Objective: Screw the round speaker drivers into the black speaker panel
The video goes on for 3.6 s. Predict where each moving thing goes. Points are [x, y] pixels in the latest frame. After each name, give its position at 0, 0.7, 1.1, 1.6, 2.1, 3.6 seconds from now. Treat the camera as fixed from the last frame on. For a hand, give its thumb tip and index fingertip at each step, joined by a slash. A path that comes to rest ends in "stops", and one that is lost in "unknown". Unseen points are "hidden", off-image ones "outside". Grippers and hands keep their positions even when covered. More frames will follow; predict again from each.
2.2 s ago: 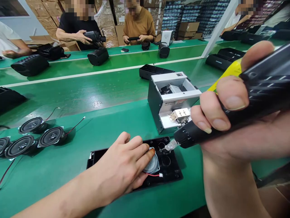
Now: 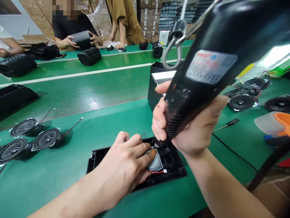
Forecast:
black electric screwdriver: [204, 76] [184, 100] hidden hidden hidden [108, 113]
black speaker panel with two drivers: [137, 166] [135, 164] [133, 167] [135, 168] [135, 170] [131, 169]
left hand: [155, 168]/[157, 158] [153, 165]/[156, 156] [141, 170]/[151, 180] [131, 200]/[143, 165] [132, 197]/[143, 168] [135, 195]/[143, 165]

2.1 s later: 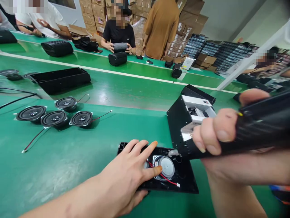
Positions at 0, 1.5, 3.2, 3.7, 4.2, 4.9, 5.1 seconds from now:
black electric screwdriver: [242, 128] [195, 122] outside outside [285, 133] [202, 120] [197, 121]

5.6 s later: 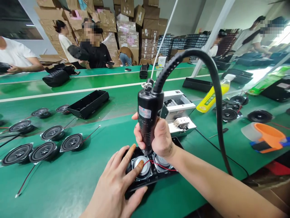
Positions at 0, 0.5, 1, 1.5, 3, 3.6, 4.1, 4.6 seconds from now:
black electric screwdriver: [147, 119] [145, 123] [238, 80] [234, 88] [132, 121] [130, 125] [208, 86] [239, 82]
black speaker panel with two drivers: [152, 165] [152, 165] [158, 162] [158, 162] [156, 165] [156, 163] [152, 163] [136, 161]
left hand: [141, 183]/[145, 163] [140, 183]/[144, 162] [152, 183]/[152, 164] [145, 185]/[149, 168] [145, 191]/[150, 170] [143, 190]/[150, 168] [132, 178]/[136, 162] [153, 183]/[150, 155]
right hand: [161, 119]/[136, 125] [156, 126]/[133, 130] outside/[217, 75] outside/[215, 78] [142, 120]/[119, 119] [142, 127]/[116, 127] [255, 80]/[173, 78] [283, 77]/[215, 81]

